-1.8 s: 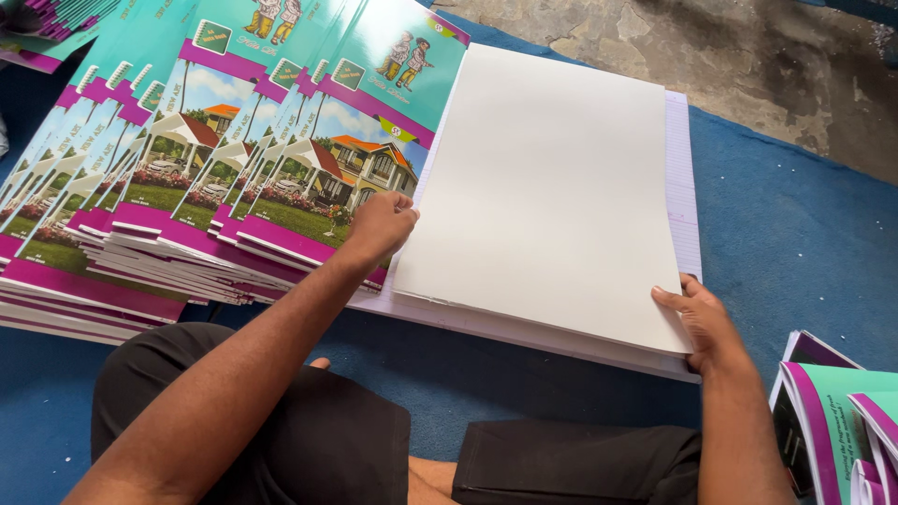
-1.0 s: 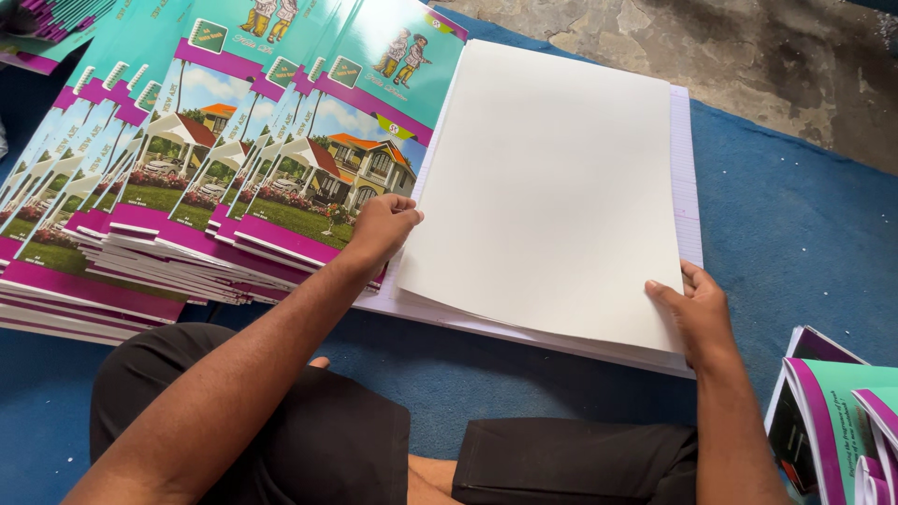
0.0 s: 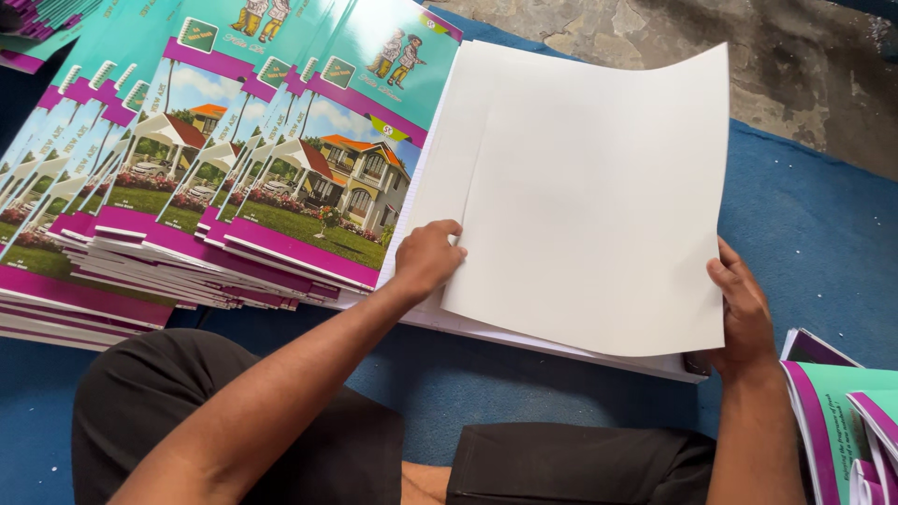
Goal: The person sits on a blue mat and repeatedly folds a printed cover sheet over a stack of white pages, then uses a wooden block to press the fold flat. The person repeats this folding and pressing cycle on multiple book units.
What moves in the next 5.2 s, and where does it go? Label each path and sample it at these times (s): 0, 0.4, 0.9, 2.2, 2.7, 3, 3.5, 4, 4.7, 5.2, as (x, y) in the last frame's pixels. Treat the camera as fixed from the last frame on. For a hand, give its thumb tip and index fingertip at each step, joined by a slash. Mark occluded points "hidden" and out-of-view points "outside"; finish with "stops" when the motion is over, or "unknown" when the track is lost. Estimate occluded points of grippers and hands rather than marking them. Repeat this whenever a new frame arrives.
teal and purple printed cover sheet with white pages: (592, 210) (583, 211) (580, 173) (546, 183) (541, 184) (541, 183) (544, 169) (540, 173) stops
brown wooden block: (695, 363) (695, 363) (695, 363) (695, 363) (695, 363) (695, 363) (695, 363) (695, 363) (704, 305) (713, 288)
left hand: (464, 251)/(458, 232) (460, 240)/(470, 235) (521, 212)/(508, 227) (485, 202)/(475, 195) (475, 195)/(474, 188) (484, 185)/(491, 177) (512, 208)/(517, 195) (509, 253)/(523, 190) stops
right hand: (708, 263)/(703, 235) (612, 262)/(649, 220) (508, 279)/(540, 235) (533, 191)/(572, 148) (528, 194)/(565, 154) (527, 196)/(565, 157) (527, 195)/(559, 162) (539, 203)/(566, 163) (664, 296)/(696, 287) (696, 297)/(708, 292)

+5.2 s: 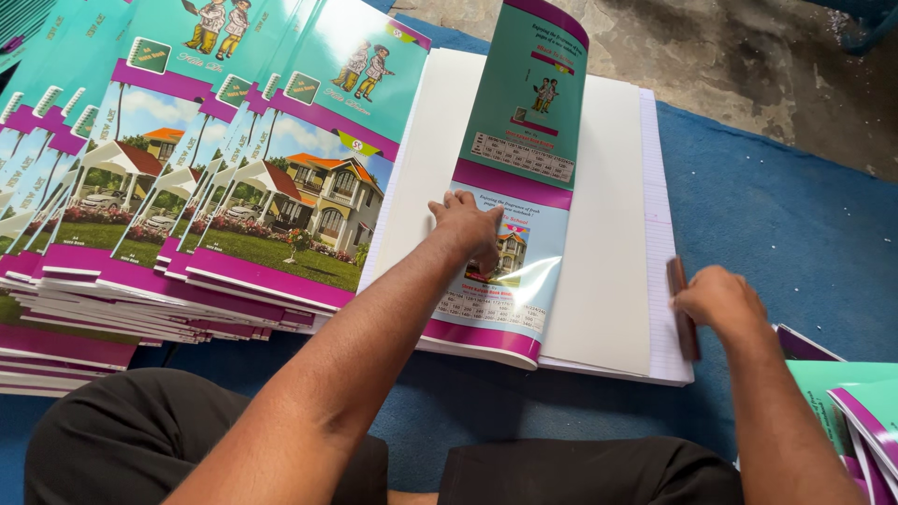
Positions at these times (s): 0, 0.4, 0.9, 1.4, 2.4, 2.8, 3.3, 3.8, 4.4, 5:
brown wooden block: (683, 309) (555, 247) (543, 190) (568, 103) (575, 80) (565, 120) (551, 190) (539, 289) (542, 355) (667, 316)
left hand: (483, 275)/(501, 207) (482, 275)/(499, 208) (480, 271)/(502, 204) (481, 256)/(496, 204) (489, 241)/(493, 203) (483, 249)/(494, 201) (475, 269)/(493, 201) (473, 271)/(492, 199) (474, 257)/(488, 203) (554, 299)/(524, 239)
right hand: (673, 303)/(686, 296) (579, 265)/(562, 234) (571, 220)/(555, 192) (585, 142)/(584, 108) (593, 117)/(596, 88) (578, 154)/(578, 123) (559, 215)/(554, 185) (554, 301)/(530, 274) (561, 361)/(525, 335) (661, 315)/(680, 293)

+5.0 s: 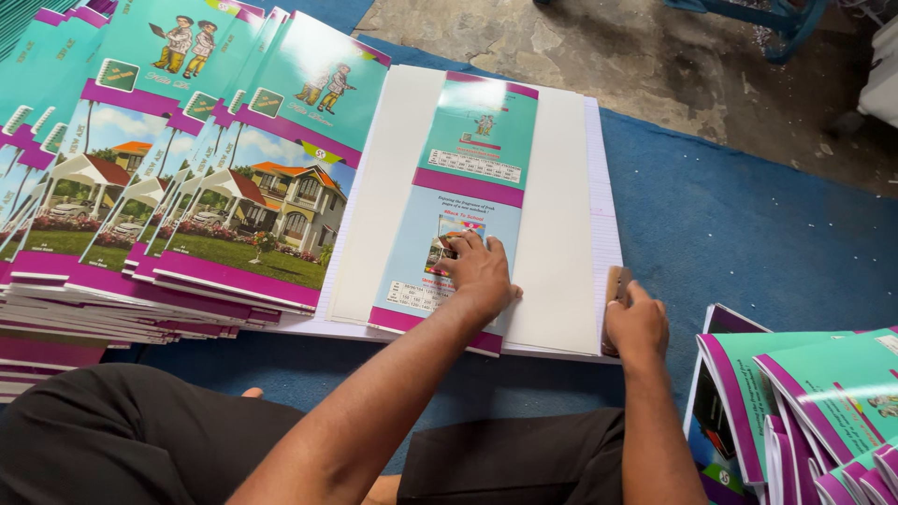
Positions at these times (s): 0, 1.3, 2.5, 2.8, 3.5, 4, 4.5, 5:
teal and purple printed cover sheet with white pages: (466, 201) (364, 158) (305, 162) stops
teal and purple printed cover sheet with white pages: (550, 224) (482, 214) (489, 198) (487, 205) (516, 208) (538, 184) (497, 180) (493, 181)
brown wooden block: (615, 302) hidden (565, 255) stops
left hand: (516, 294)/(487, 239) (320, 159)/(311, 161) (353, 202)/(349, 226) (374, 223)/(367, 208) (420, 249)/(417, 239) (419, 235)/(428, 220) (455, 207)/(449, 215) (443, 210)/(430, 220)
right hand: (616, 305)/(633, 285) (574, 296)/(601, 286) (605, 281)/(611, 258) (612, 276)/(616, 254) (580, 248)/(616, 215) (514, 239)/(514, 208) (464, 246)/(460, 216) (489, 193)/(521, 148)

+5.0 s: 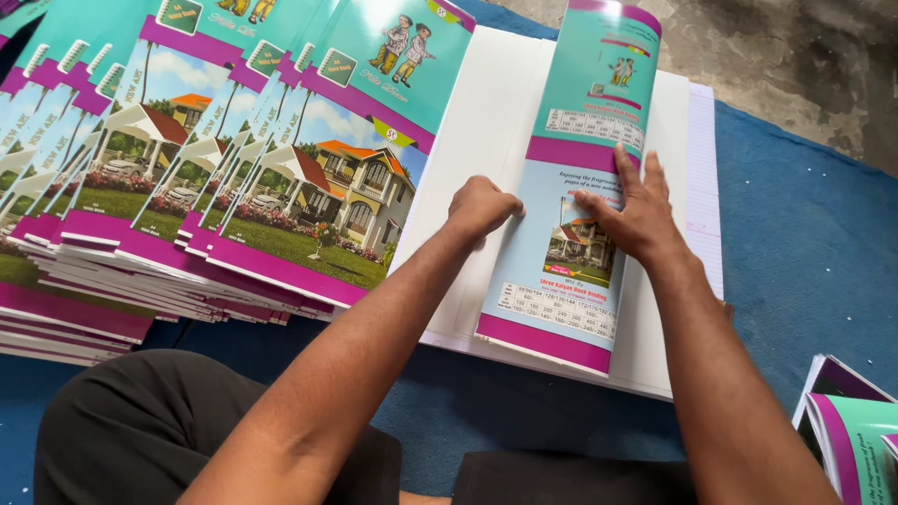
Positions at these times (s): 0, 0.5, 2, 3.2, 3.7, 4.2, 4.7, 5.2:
brown wooden block: (727, 311) (727, 311) (727, 311) (727, 311) (773, 361) (674, 261) (656, 142) (666, 68)
left hand: (518, 211)/(499, 219) (500, 205)/(492, 195) (516, 204)/(521, 205) (519, 258)/(551, 207) (520, 251)/(549, 202) (529, 270)/(545, 202) (529, 267)/(542, 208) (528, 260)/(543, 206)
right hand: (576, 198)/(618, 147) (555, 204)/(598, 152) (547, 207)/(589, 163) (679, 281)/(731, 261) (702, 340)/(732, 332) (628, 277)/(614, 242) (634, 196)/(626, 162) (649, 127)/(658, 95)

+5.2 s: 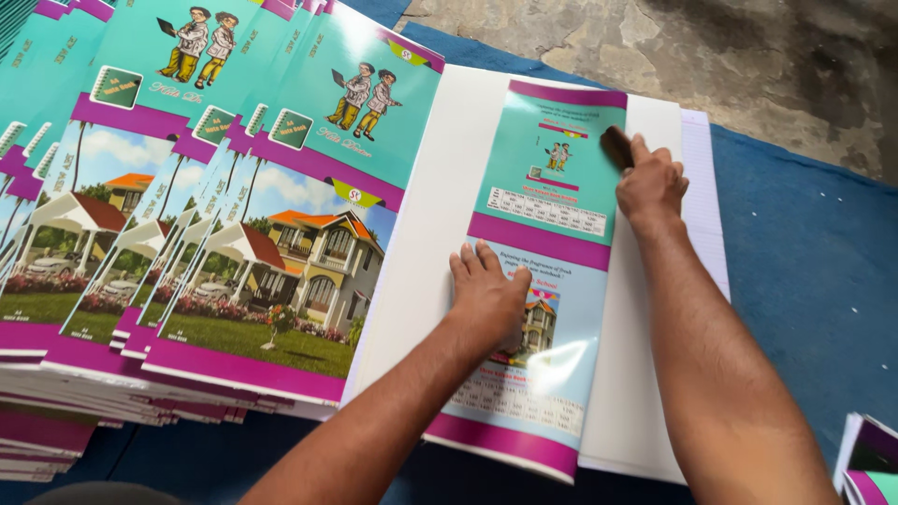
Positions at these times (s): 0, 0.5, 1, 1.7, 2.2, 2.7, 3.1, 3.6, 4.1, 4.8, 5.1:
teal and purple printed cover sheet with white pages: (539, 252) (534, 249) (529, 250) (532, 250) (530, 251) (527, 253) (527, 251) (529, 259) (504, 248) (441, 208) (403, 210)
brown wooden block: (620, 151) (626, 110) (612, 138) (588, 246) (577, 360) (578, 440) (602, 431) (714, 388) (723, 378) (737, 452) (737, 452)
left hand: (504, 332)/(518, 269) (504, 323)/(514, 266) (500, 322)/(512, 265) (503, 340)/(510, 265) (504, 342)/(512, 257) (505, 338)/(512, 259) (500, 310)/(507, 273) (594, 374)/(557, 296) (555, 333)/(535, 279) (449, 242)/(437, 236) (370, 206)/(354, 206)
right hand: (629, 171)/(637, 136) (635, 134)/(643, 108) (627, 157)/(625, 125) (600, 259)/(592, 223) (601, 369)/(572, 331) (606, 444)/(565, 408) (623, 444)/(590, 404) (709, 405)/(732, 377) (658, 389)/(706, 372) (632, 377)/(716, 376) (626, 381)/(695, 384)

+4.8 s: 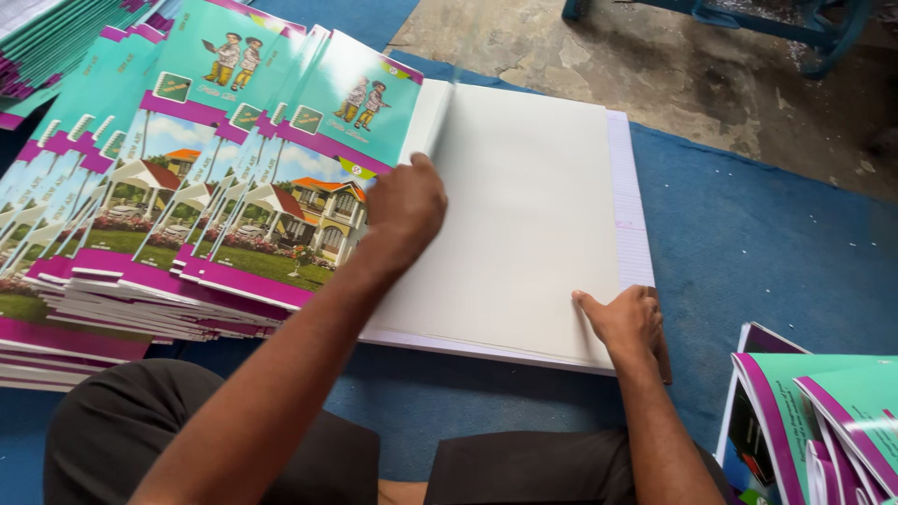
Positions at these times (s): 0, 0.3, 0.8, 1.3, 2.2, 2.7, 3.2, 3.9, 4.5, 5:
teal and purple printed cover sheet with white pages: (418, 154) (390, 156) (317, 168) (324, 172) stops
teal and purple printed cover sheet with white pages: (505, 224) (505, 224) (491, 213) (497, 203) (527, 224) (525, 225) (523, 194) (493, 191) (493, 206) (493, 206)
left hand: (425, 177)/(415, 177) (365, 150)/(353, 156) (249, 176)/(246, 166) (288, 195)/(285, 186) (427, 238)/(418, 223) (440, 249)/(436, 241) (458, 222)/(450, 236) (457, 225)/(448, 233) (448, 231)/(438, 226) (438, 230)/(434, 225)
right hand: (574, 300)/(639, 297) (569, 301)/(624, 304) (600, 284)/(622, 273) (625, 279)/(631, 271) (637, 253)/(637, 240) (573, 247)/(600, 212) (498, 253)/(500, 224) (500, 203)/(528, 161) (490, 220)/(518, 180) (488, 221)/(517, 182)

